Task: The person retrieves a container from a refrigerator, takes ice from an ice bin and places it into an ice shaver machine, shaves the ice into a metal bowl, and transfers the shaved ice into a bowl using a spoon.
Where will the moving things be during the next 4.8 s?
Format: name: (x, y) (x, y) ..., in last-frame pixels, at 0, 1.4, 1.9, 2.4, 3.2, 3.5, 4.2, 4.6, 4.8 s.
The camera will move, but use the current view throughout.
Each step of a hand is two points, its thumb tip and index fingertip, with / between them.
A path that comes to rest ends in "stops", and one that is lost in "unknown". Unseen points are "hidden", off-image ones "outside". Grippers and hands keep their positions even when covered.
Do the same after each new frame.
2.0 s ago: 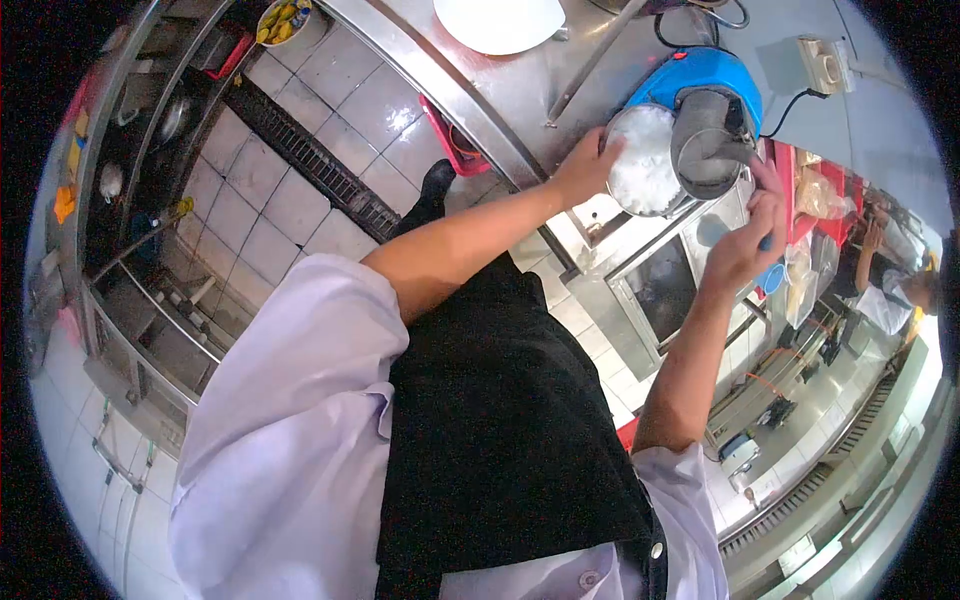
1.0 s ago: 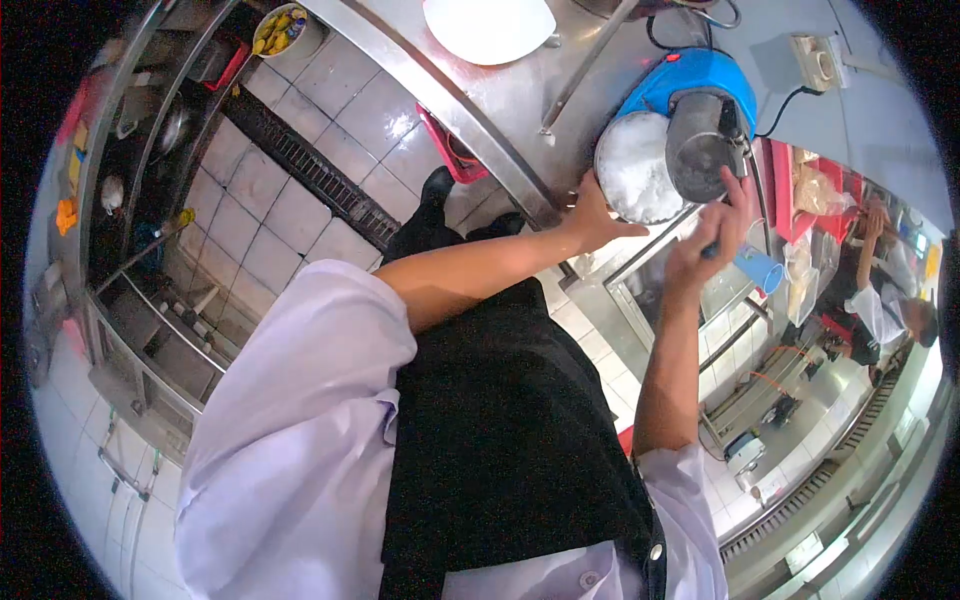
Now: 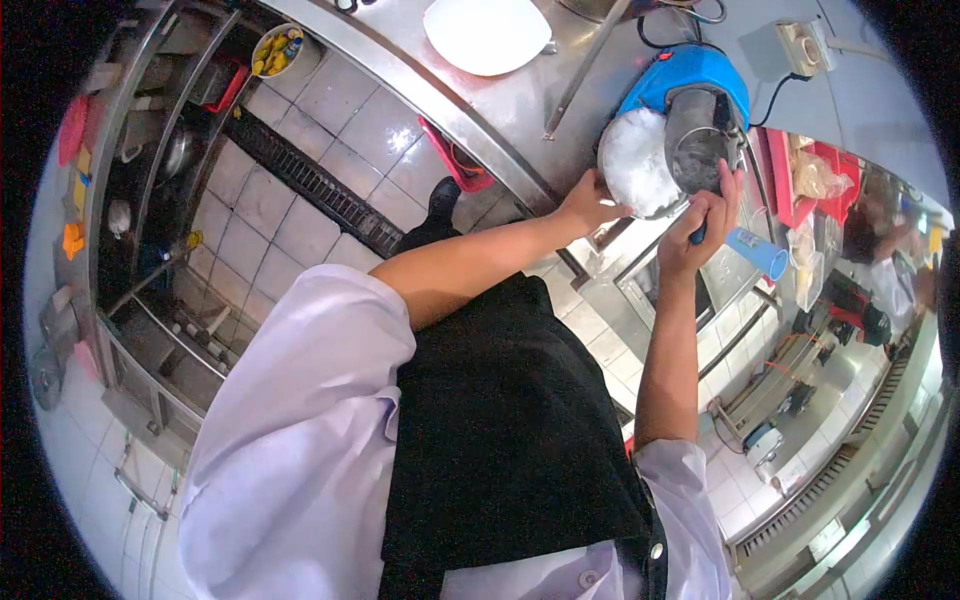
round metal bowl: (641, 162) (645, 166) (645, 166) (651, 171) (620, 225) (549, 212) outside outside outside
ice shaver press lever: (708, 214) (788, 160) (794, 136) (787, 96) stops
left hand: (629, 204)/(607, 175) (664, 70)/(671, 61) (659, 68)/(669, 51) (608, 154)/(595, 133) (568, 188)/(572, 176) (470, 183)/(482, 173) outside (219, 6)/(234, 1) outside
right hand: (705, 196)/(694, 192) (813, 151)/(787, 146) (822, 118)/(797, 126) (809, 95)/(819, 103) (650, 245)/(637, 224) (589, 239)/(593, 207) outside outside unknown

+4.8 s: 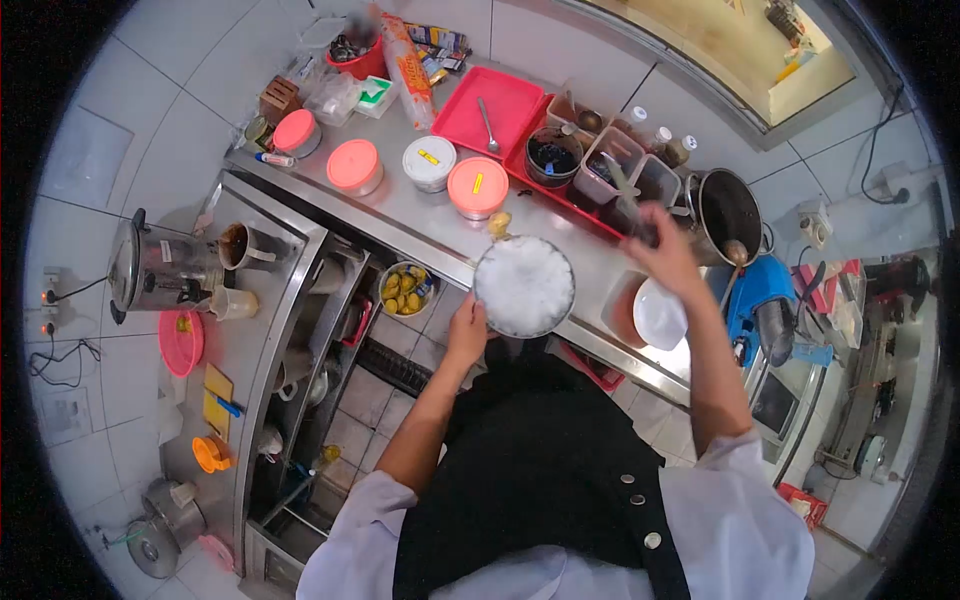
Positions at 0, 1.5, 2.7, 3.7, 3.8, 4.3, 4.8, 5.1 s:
round metal bowl: (523, 285) (561, 218) (582, 228) (578, 259) stops
black-handled scissors: (631, 207) (573, 107) (600, 115) stops
orange plastic spoon: hidden hidden (603, 134) (590, 284) (586, 282) (656, 293) (658, 314) (661, 312)
left hand: (483, 297)/(490, 289) (516, 256)/(515, 240) (506, 292)/(497, 295) (573, 295)/(573, 311) (575, 295)/(570, 314) (578, 336)/(572, 338) (637, 333)/(638, 331) (634, 329)/(633, 330)
right hand: (627, 236)/(639, 215) (586, 111)/(590, 115) (633, 142)/(624, 140) (604, 298)/(602, 278) (602, 292)/(599, 284) (677, 303)/(665, 297) (640, 349)/(662, 325) (647, 352)/(667, 324)

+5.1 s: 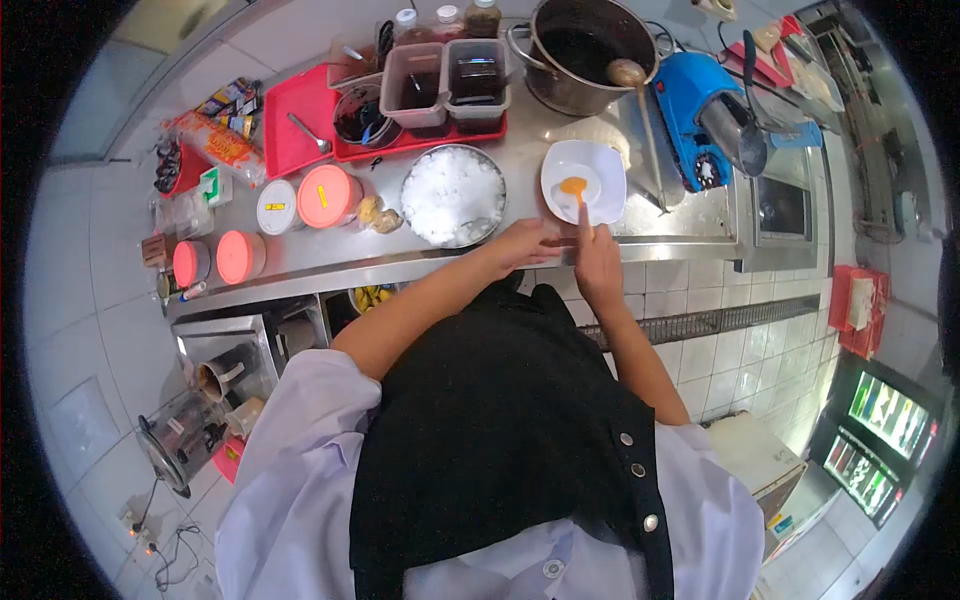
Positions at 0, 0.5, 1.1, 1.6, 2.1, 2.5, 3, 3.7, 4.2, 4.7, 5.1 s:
orange plastic spoon: (576, 189) (482, 193) (465, 219) (537, 163) (579, 171) (578, 173) (466, 201) (464, 206) (472, 193) (470, 201) (464, 223)
left hand: (553, 226)/(558, 223) (468, 251)/(478, 264) (471, 234)/(484, 243) (511, 260)/(515, 249) (567, 229)/(551, 211) (566, 226)/(564, 215) (458, 245)/(474, 255) (453, 229)/(474, 246) (468, 230)/(483, 249) stops
right hand: (587, 238)/(589, 199) (518, 224)/(495, 193) (496, 217)/(484, 206) (566, 161)/(550, 164) (596, 211)/(594, 178) (586, 230)/(590, 187) (503, 228)/(481, 201) (495, 242)/(478, 208) (495, 240)/(495, 198) (494, 246)/(487, 205) (496, 268)/(478, 229)

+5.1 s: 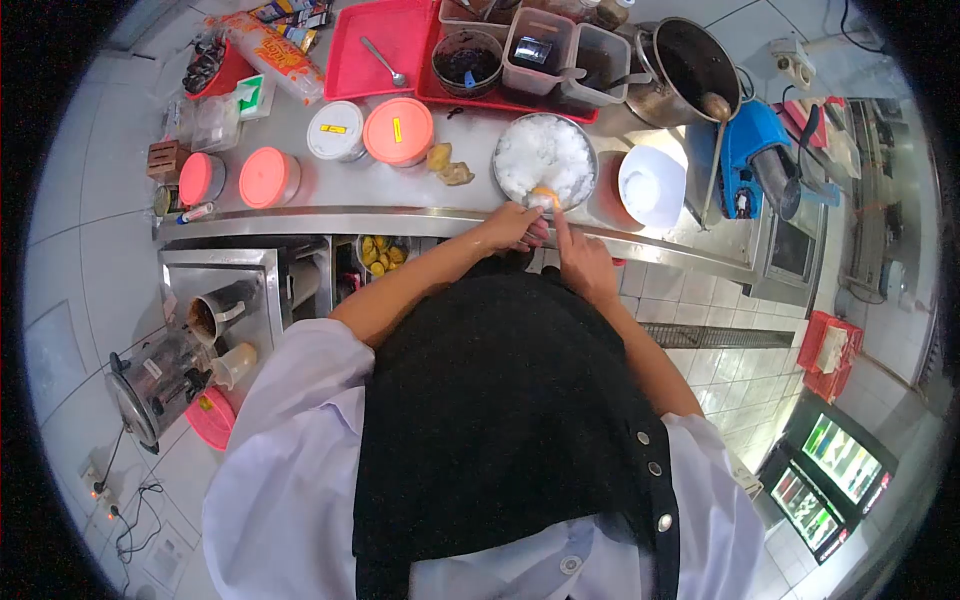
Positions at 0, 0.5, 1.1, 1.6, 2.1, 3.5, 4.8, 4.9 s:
round metal bowl: (545, 163) (545, 164) (545, 164) (545, 164) (545, 164) (547, 165) (567, 168) (567, 168)
orange plastic spoon: (549, 195) (557, 197) (670, 165) (648, 168) (679, 174) (562, 183) (579, 190) (583, 189)
left hand: (541, 203)/(544, 225) (547, 203)/(551, 225) (624, 227)/(610, 218) (629, 202)/(622, 200) (620, 183)/(605, 169) (552, 205)/(554, 224) (566, 205)/(569, 214) (568, 204)/(570, 215)
right hand: (569, 246)/(563, 205) (589, 222)/(576, 197) (692, 178)/(679, 166) (658, 220)/(662, 180) (686, 219)/(694, 188) (582, 233)/(575, 199) (616, 226)/(597, 195) (614, 226)/(597, 195)

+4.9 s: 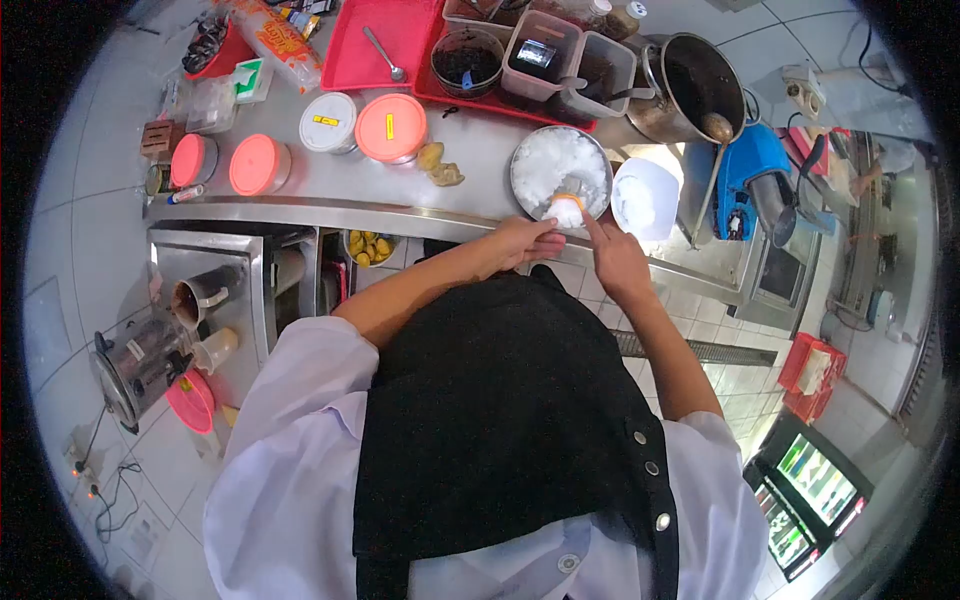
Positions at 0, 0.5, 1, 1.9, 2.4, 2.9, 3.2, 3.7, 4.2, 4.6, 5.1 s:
orange plastic spoon: (573, 201) (584, 208) (684, 199) (665, 196) (663, 184) (556, 192) (583, 187) (569, 204) (570, 210) (588, 210) (687, 202)
left hand: (556, 215)/(558, 225) (568, 221)/(556, 240) (595, 253)/(586, 254) (628, 222)/(624, 233) (615, 248)/(604, 261) (546, 221)/(539, 234) (564, 222)/(557, 238) (557, 213)/(562, 233) (567, 218)/(566, 237) (574, 233)/(555, 251) (623, 243)/(615, 243)
right hand: (602, 241)/(587, 208) (613, 200)/(600, 200) (706, 214)/(692, 203) (647, 243)/(670, 212) (654, 240)/(672, 209) (595, 229)/(576, 200) (613, 224)/(601, 195) (591, 248)/(584, 214) (584, 253)/(580, 223) (612, 211)/(602, 209) (699, 218)/(691, 207)

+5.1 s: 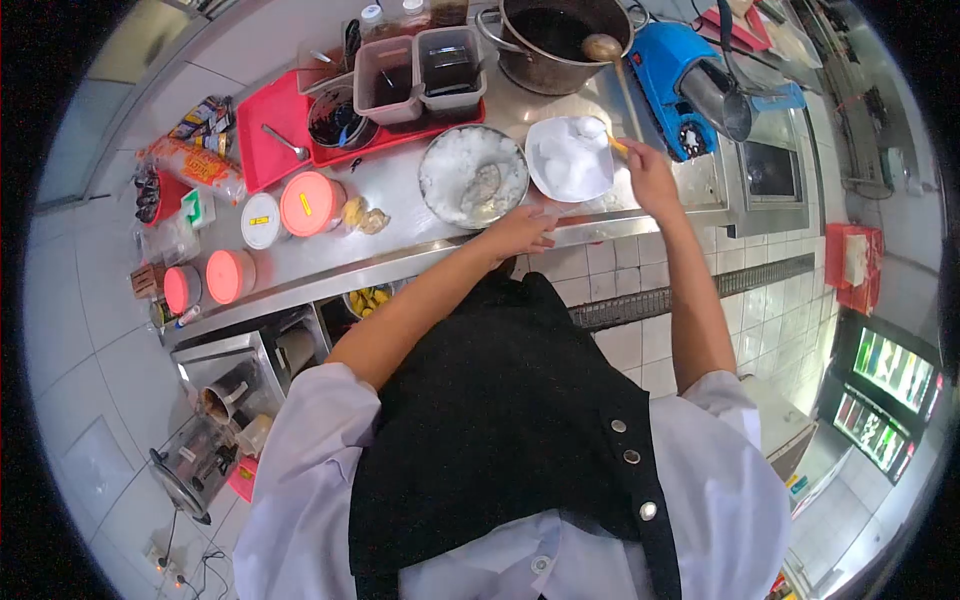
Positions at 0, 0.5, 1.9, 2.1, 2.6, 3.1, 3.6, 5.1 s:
orange plastic spoon: (607, 139) (565, 139) (475, 193) (483, 179) (471, 194) (476, 165) (495, 174) (489, 206)
left hand: (554, 213)/(553, 216) (569, 199)/(570, 193) (462, 221)/(471, 233) (467, 226)/(468, 241) (478, 215)/(488, 230) (482, 212)/(493, 224) (478, 209)/(493, 226) (473, 208)/(493, 215)
right hand: (626, 151)/(617, 143) (581, 195)/(585, 156) (534, 210)/(497, 191) (538, 210)/(511, 183) (512, 233)/(495, 200) (514, 204)/(497, 173) (527, 211)/(514, 181) (533, 237)/(511, 208)

